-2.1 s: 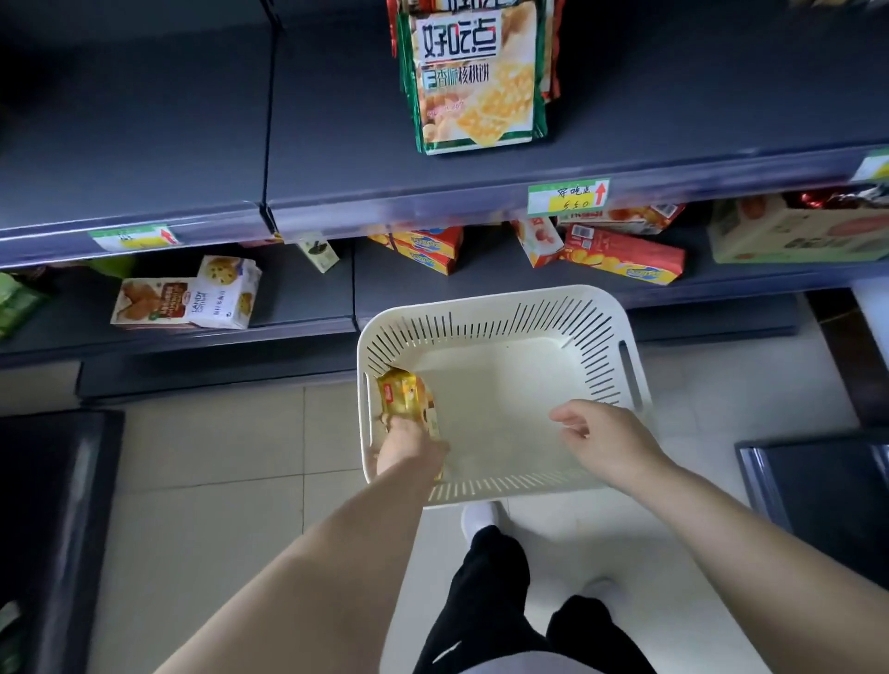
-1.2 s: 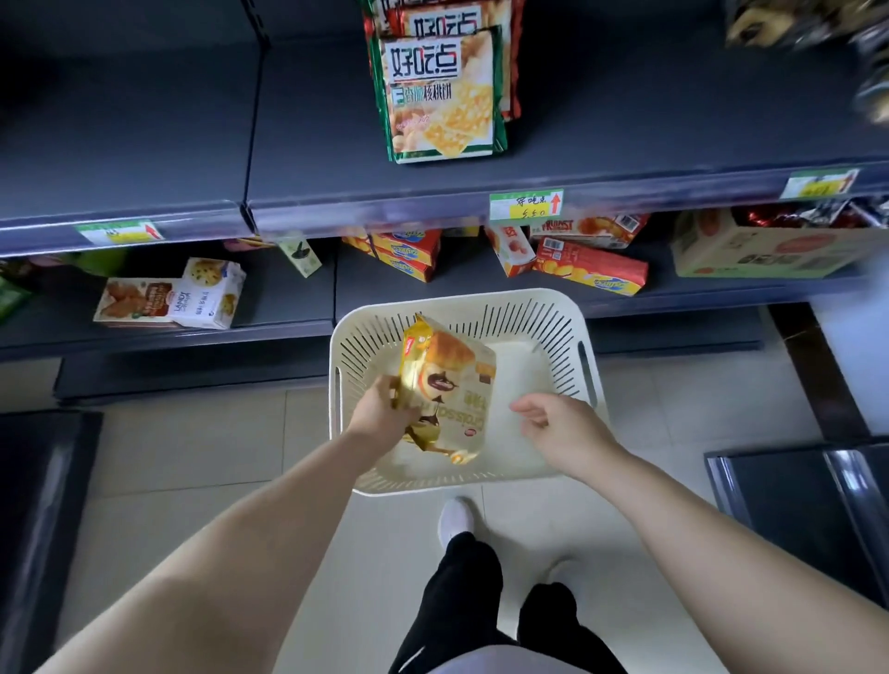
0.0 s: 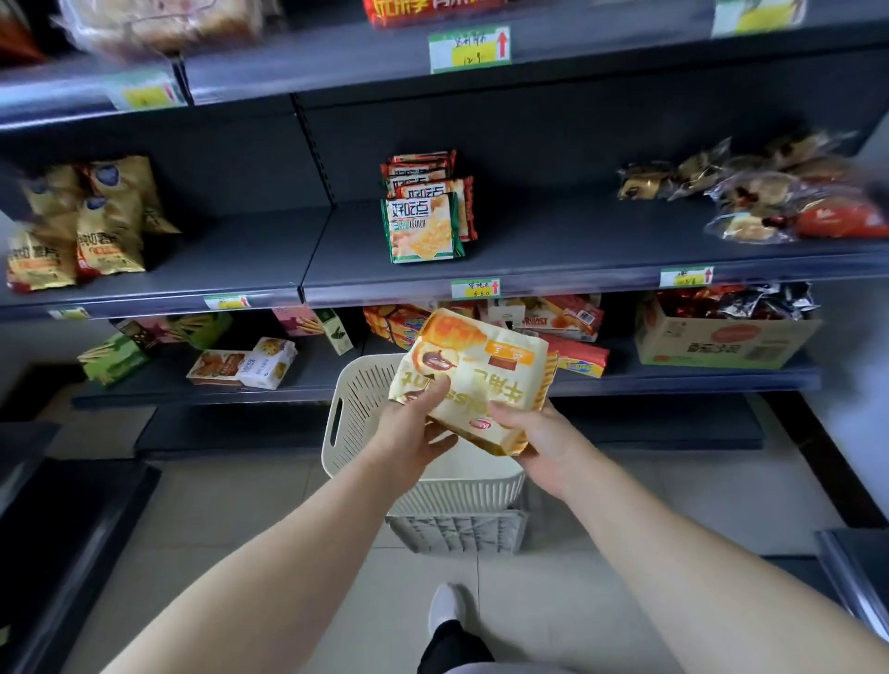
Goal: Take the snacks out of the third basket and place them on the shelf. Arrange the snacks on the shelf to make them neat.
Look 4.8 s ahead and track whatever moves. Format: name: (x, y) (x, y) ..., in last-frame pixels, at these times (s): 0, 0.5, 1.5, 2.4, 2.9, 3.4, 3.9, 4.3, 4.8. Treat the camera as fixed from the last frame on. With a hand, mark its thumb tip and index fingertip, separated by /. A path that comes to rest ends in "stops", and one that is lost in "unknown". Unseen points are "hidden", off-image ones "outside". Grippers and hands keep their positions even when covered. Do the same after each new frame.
cream croissant pack: (472, 379) (500, 423) outside outside outside outside outside hidden hidden
left hand: (450, 385)/(448, 388) (500, 396)/(496, 347) outside outside outside (567, 77)/(556, 39) (211, 169)/(198, 142) outside outside
right hand: (479, 406)/(488, 387) (512, 426)/(531, 369) outside outside outside (639, 94)/(642, 57) (352, 159)/(337, 128) outside outside

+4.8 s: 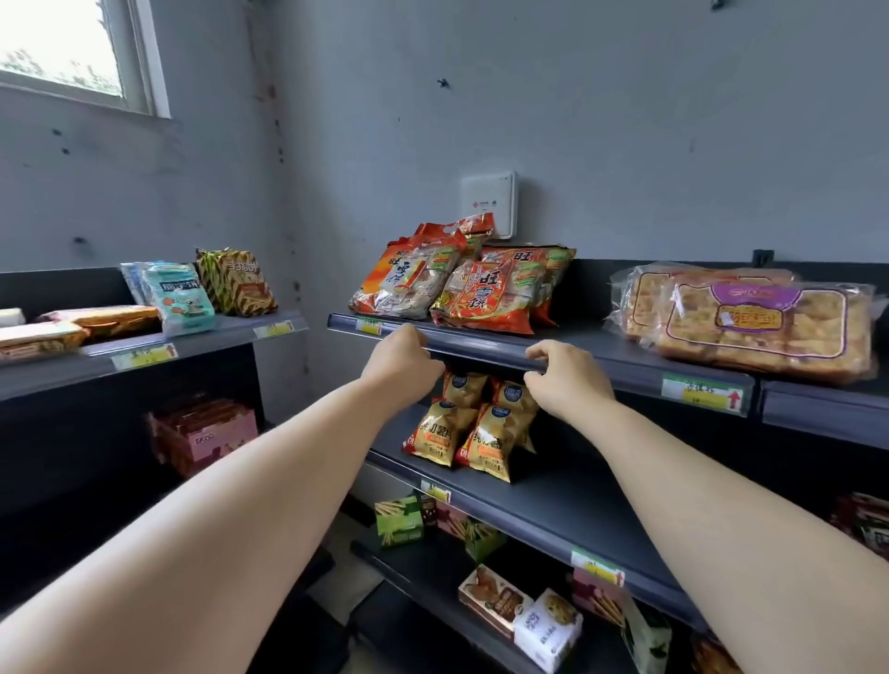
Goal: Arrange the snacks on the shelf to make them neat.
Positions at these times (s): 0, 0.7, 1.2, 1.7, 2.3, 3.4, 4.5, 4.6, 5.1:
red rice cracker bag: (486, 293) (485, 292) (486, 297) (498, 284) (511, 285) stops
orange rice cracker bag with handle: (407, 277) (407, 277) (407, 277) (407, 277) (407, 277) (403, 278) (421, 273) (425, 267) (428, 271)
left hand: (436, 361)/(423, 339) (454, 306)/(440, 297) (454, 297)/(441, 294) (461, 307)/(454, 273) (477, 307)/(471, 276) (409, 281)/(408, 268) (393, 280)/(383, 266) (397, 283)/(390, 262) (405, 297)/(391, 263)
right hand: (532, 368)/(527, 344) (503, 301)/(521, 287) (494, 298)/(526, 286) (498, 310)/(538, 285) (520, 319)/(554, 289) (441, 286)/(443, 273) (426, 282)/(451, 253) (429, 283)/(456, 251) (421, 304)/(445, 261)

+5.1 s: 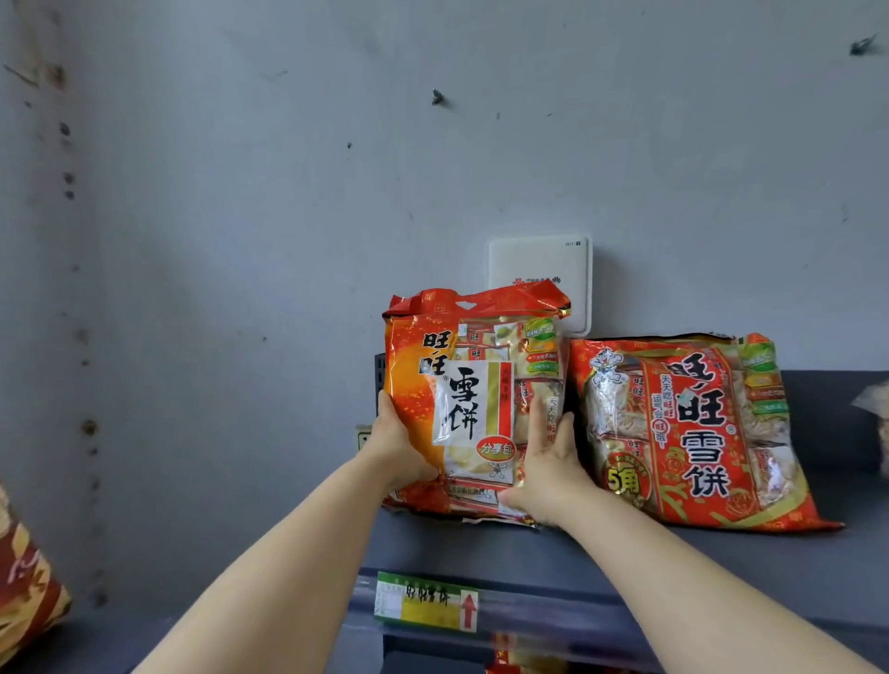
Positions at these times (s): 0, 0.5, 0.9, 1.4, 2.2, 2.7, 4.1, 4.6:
red rice cracker bag: (694, 432) (694, 432) (694, 432) (681, 427) (646, 428) (666, 427) (657, 428) (657, 428)
orange rice cracker bag with handle: (475, 406) (451, 386) (450, 389) (458, 390) (487, 389) (473, 392) (464, 389) outside
left hand: (443, 472)/(382, 392) (428, 459)/(383, 390) (417, 450)/(358, 386) (561, 391)/(502, 354) (671, 458)/(601, 359) (496, 382)/(435, 353) (451, 375)/(434, 380) (747, 459)/(697, 444)
right hand: (498, 489)/(545, 391) (479, 464)/(520, 384) (483, 460)/(519, 382) (648, 412)/(699, 352) (712, 431)/(729, 429) (566, 411)/(591, 342) (521, 449)/(520, 400) outside

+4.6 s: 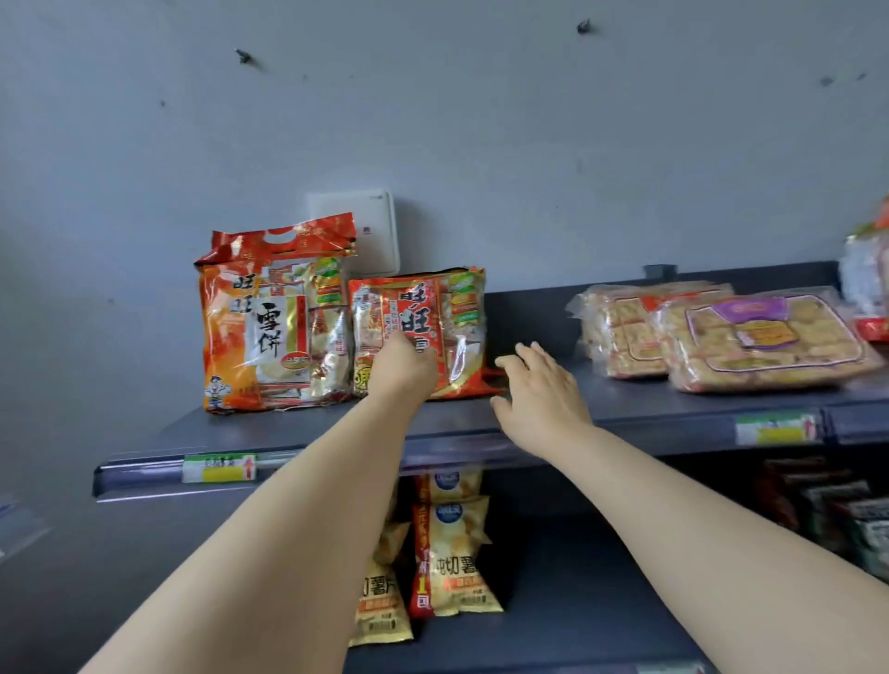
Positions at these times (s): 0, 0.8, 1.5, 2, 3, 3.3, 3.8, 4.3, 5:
clear pastry pack with purple label: (764, 341) (764, 341) (762, 337) (728, 339) (702, 342) (688, 340) (687, 338) (680, 338) (703, 334)
left hand: (427, 345)/(411, 342) (673, 360)/(647, 354) (711, 338)/(674, 348) (678, 342)/(663, 336) (699, 352)/(646, 339) (685, 349)/(605, 326) (669, 378)/(653, 296) (677, 378)/(652, 303) (716, 385)/(707, 347)
right hand: (492, 391)/(497, 350) (727, 401)/(740, 366) (769, 346)/(856, 294) (764, 334)/(795, 314) (746, 353)/(758, 321) (731, 353)/(770, 302) (745, 373)/(755, 299) (749, 370)/(753, 300) (836, 366)/(819, 337)

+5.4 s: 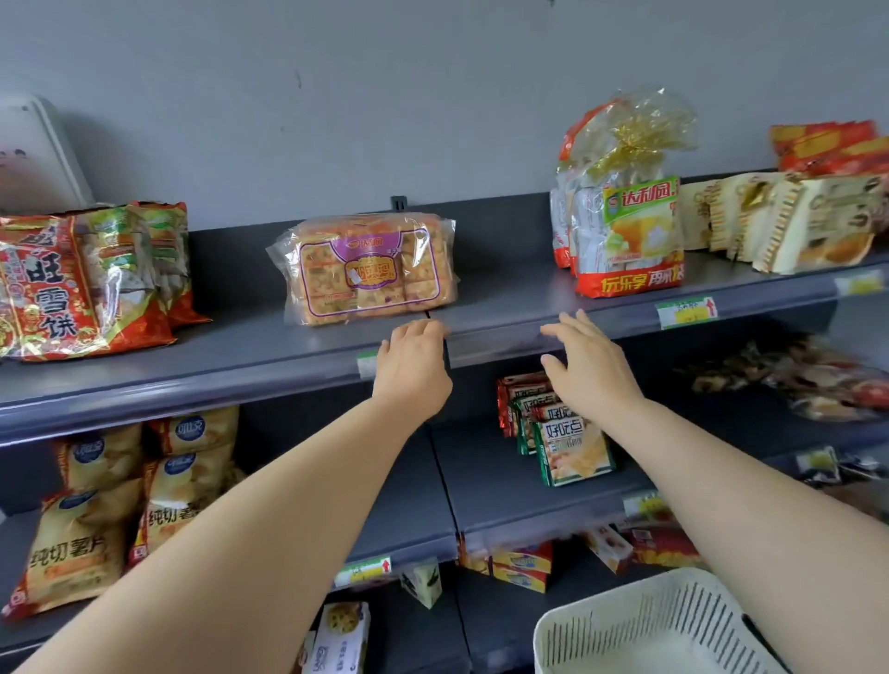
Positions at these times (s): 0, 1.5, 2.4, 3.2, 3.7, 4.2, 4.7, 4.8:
gold-tied pie bag with green label: (628, 222) (638, 222) (619, 228) (603, 235) (606, 235) (622, 225) stops
left hand: (429, 361)/(440, 323) (635, 254)/(579, 245) (654, 249)/(580, 235) (630, 236)/(567, 230) (636, 233)/(573, 233) (626, 229)/(575, 219) (609, 231)/(576, 231) (602, 233)/(575, 234)
right hand: (546, 351)/(543, 322) (719, 256)/(715, 237) (660, 206)/(642, 211) (645, 203)/(629, 213) (654, 198)/(627, 212) (666, 252)/(674, 206) stops

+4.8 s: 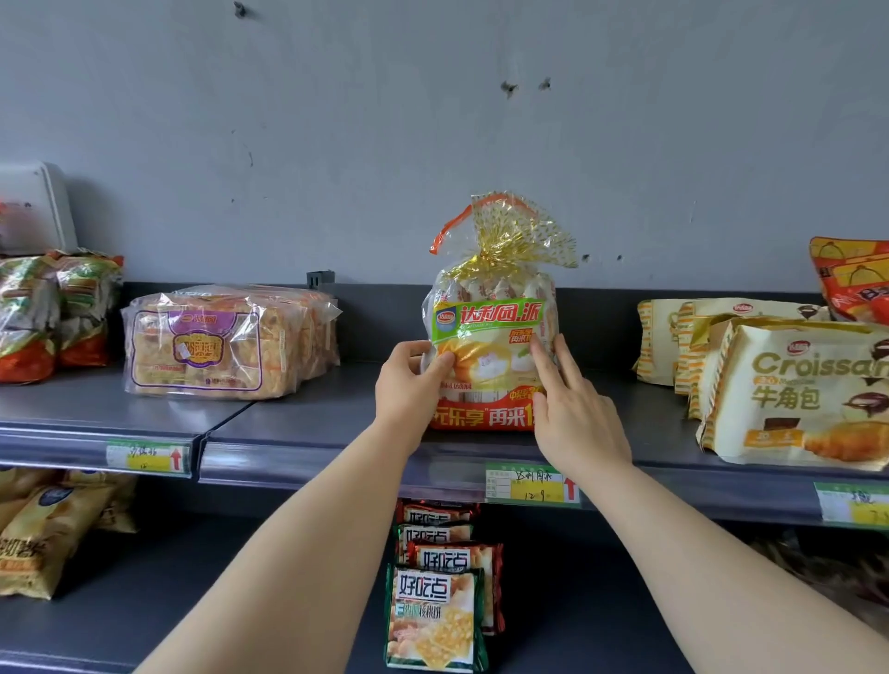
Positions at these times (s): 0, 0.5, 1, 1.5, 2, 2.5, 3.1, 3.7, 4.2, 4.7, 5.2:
cream croissant pack: (803, 395) (803, 395) (803, 395) (803, 395) (823, 399) (799, 388) (788, 388) (856, 389) (885, 386) (866, 385) (834, 379)
left hand: (449, 349)/(430, 344) (443, 341)/(410, 321) (434, 389)/(462, 380) (601, 396)/(616, 372) (772, 375)/(697, 357) (750, 334)/(691, 364) (732, 308)/(645, 336) (795, 316)/(784, 355) (813, 275)/(731, 274) (753, 303)/(744, 300) (731, 286)/(726, 292)
right hand: (533, 387)/(536, 331) (547, 385)/(554, 327) (560, 417)/(566, 369) (730, 436)/(750, 387) outside (861, 372)/(872, 346) (826, 400)/(870, 343) outside (840, 398)/(875, 325) (823, 427)/(863, 339) (786, 417)/(829, 330)

